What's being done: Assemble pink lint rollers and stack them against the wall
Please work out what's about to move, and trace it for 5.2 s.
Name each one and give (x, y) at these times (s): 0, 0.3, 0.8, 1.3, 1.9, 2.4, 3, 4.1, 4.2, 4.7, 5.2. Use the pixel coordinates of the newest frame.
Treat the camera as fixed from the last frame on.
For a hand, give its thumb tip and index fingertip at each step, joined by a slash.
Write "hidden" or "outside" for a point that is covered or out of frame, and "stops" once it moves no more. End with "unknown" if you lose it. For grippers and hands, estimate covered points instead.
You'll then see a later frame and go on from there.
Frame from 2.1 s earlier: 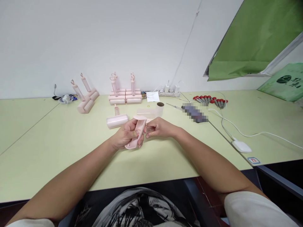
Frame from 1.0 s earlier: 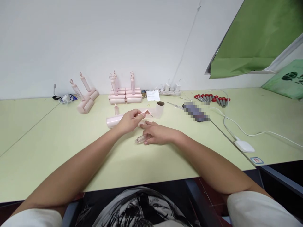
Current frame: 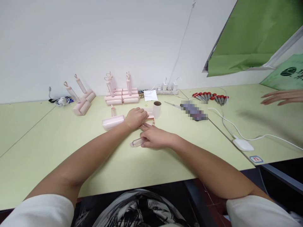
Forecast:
pink roller frame: (148, 119) (148, 117) (137, 120) stops
clear handle tube: (138, 143) (137, 143) (136, 144) (136, 140) (136, 137) (138, 126) (132, 121) (136, 134) (136, 134) (132, 131) (133, 131)
pink handle cap with loop: hidden hidden hidden hidden hidden hidden (144, 122) (141, 133) (141, 133) (144, 122) (160, 117)
left hand: (147, 115)/(144, 118) (146, 111)/(146, 108) (148, 114)/(147, 105) (142, 122)/(144, 110) (141, 123)/(142, 110) (133, 112)/(138, 105) (128, 123)/(127, 120) (142, 137)/(138, 135) (142, 138)/(138, 136) (140, 133)/(135, 134) (140, 132)/(137, 134)
right hand: (142, 146)/(147, 144) (142, 146)/(147, 144) (141, 147)/(145, 145) (141, 143)/(145, 143) (142, 139)/(146, 139) (142, 130)/(143, 130) (143, 116)/(143, 125) (138, 133)/(148, 142) (138, 134)/(148, 143) (142, 121)/(149, 130) (160, 118)/(168, 119)

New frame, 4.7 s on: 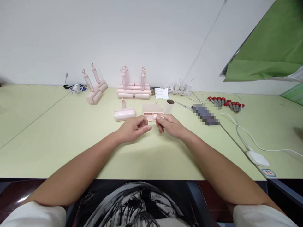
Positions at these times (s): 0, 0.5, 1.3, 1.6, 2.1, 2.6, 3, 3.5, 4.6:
clear handle tube: (143, 125) (143, 126) (143, 117) (149, 121) (162, 113) (169, 109) (167, 109) (166, 110) (168, 106)
pink handle cap with loop: (157, 117) (171, 115) (168, 115) stops
pink roller frame: (124, 110) (124, 110) (124, 110) (124, 110) (124, 110) (124, 110) (124, 110) (127, 109) (149, 111)
clear handle with pink loop cap: (124, 103) (124, 103) (124, 103) (124, 103) (124, 103) (124, 103) (124, 103) (123, 103) (153, 93)
clear roller cover: (125, 115) (125, 115) (125, 115) (125, 115) (125, 115) (125, 115) (125, 115) (128, 114) (148, 120)
white adhesive roll: (125, 115) (125, 115) (125, 115) (125, 115) (125, 115) (125, 115) (125, 115) (128, 113) (148, 118)
left hand: (151, 127)/(145, 129) (151, 127)/(146, 128) (146, 118)/(144, 119) (143, 114)/(139, 113) (151, 121)/(150, 121) (151, 127)/(149, 131) (149, 126)/(148, 128) (130, 119)/(127, 109) (145, 117)/(141, 108)
right hand: (155, 116)/(160, 127) (170, 117)/(178, 118) (172, 106)/(177, 112) (154, 123)/(156, 126) (167, 107)/(168, 109) (167, 108)/(171, 111) (166, 110)/(167, 107) (170, 105)/(171, 105) (155, 123)/(155, 112)

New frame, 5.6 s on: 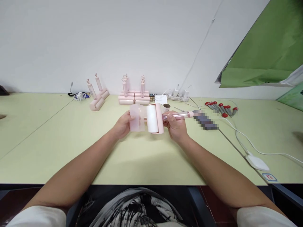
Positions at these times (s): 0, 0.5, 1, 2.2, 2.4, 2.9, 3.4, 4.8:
pink roller frame: (160, 119) (160, 118) (154, 123) (140, 140) (140, 140) (141, 141) (140, 142) (144, 143)
clear handle with pink loop cap: (180, 116) (180, 115) (171, 118) (145, 159) (144, 161) (141, 162) (141, 164) (154, 160)
clear roller cover: (136, 118) (130, 116) (130, 115) (127, 113) stops
white adhesive roll: (152, 119) (154, 118) (149, 127) (142, 129) (142, 130) (141, 130) (141, 131) (139, 125)
left hand: (137, 115)/(138, 112) (128, 119)/(131, 112) (124, 120)/(128, 109) (144, 138)/(145, 135) (146, 138)/(148, 135) (149, 137)/(149, 135) (150, 137)/(149, 135) (140, 118)/(137, 117)
right hand: (168, 114)/(164, 117) (166, 113)/(165, 115) (157, 121)/(157, 121) (148, 135)/(149, 129) (148, 135)/(151, 130) (148, 137)/(151, 131) (146, 136)/(150, 131) (151, 134)/(147, 132)

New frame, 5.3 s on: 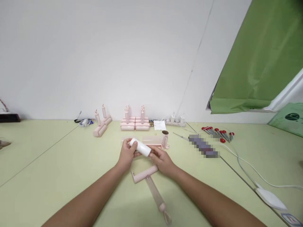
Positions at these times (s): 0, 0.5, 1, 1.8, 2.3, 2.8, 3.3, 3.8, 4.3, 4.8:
white adhesive roll: (141, 148) (144, 147) (146, 148) (146, 145) (150, 148) (151, 146) (150, 146) (150, 147) (149, 147) (141, 143)
pink round end cap: (150, 153) (153, 152) (156, 149) (163, 144) (161, 147) (162, 145) (162, 147) (161, 147) (160, 148) (158, 150)
pink round end cap: (131, 142) (134, 142) (136, 148) (134, 148) (140, 153) (133, 147) (139, 156) (137, 156) (135, 157) (133, 157)
left hand: (138, 141)/(133, 141) (142, 143)/(136, 140) (145, 150)/(135, 144) (145, 146)/(135, 145) (148, 148)/(138, 150) (136, 149)/(134, 147) (134, 159)/(141, 158) (133, 155)/(139, 151) (137, 150)/(139, 145) (142, 148)/(136, 139)
right hand: (149, 154)/(145, 147) (152, 151)/(149, 146) (155, 150)/(153, 144) (161, 140)/(161, 142) (157, 145)/(156, 145) (159, 144)/(158, 143) (158, 145)/(157, 144) (158, 145)/(157, 144) (156, 146)/(155, 146) (156, 149)/(154, 148)

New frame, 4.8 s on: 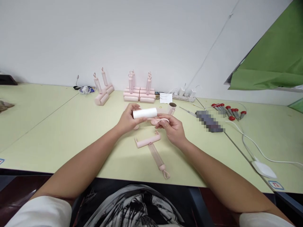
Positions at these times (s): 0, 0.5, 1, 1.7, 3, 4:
pink roller frame: (148, 141) (148, 141) (148, 141) (148, 141) (148, 141) (154, 134)
white adhesive roll: (145, 113) (108, 100) (118, 104) (119, 103) (120, 103) (117, 105)
pink round end cap: (163, 121) (154, 124) (143, 125) hidden hidden (137, 125)
pink round end cap: (136, 127) (136, 127) (136, 127) (130, 126) stops
left hand: (146, 118)/(140, 109) (114, 100)/(103, 97) (122, 107)/(116, 100) (123, 109)/(117, 101) (124, 109)/(118, 101) (154, 136)/(148, 138)
right hand: (161, 120)/(158, 119) (152, 123)/(153, 122) (145, 125)/(144, 129) (135, 129)/(135, 132) (137, 128)/(130, 125) (160, 119)/(159, 121)

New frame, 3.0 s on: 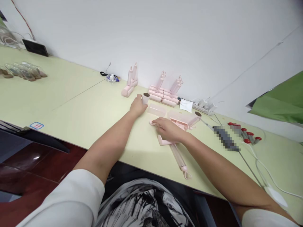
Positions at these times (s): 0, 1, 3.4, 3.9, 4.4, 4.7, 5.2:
pink roller frame: (166, 142) (173, 136) (174, 132) (172, 134) (167, 119) (157, 115) (156, 117)
clear handle with pink loop cap: (179, 160) (184, 156) (180, 136) (180, 137) (179, 133) (175, 136) (174, 137)
pink round end cap: (152, 123) (175, 121) stops
left hand: (146, 105)/(142, 96) (177, 138)/(169, 138) (184, 136)/(182, 135) (183, 135)/(178, 135) (173, 121)/(169, 122) (157, 115)/(157, 114) (156, 117)/(154, 118)
right hand: (159, 127)/(151, 122) (185, 123)/(182, 125) (177, 140)/(172, 140) (174, 142)/(170, 141) (177, 138)/(181, 139) (174, 142)/(180, 142) (173, 143)/(178, 143)

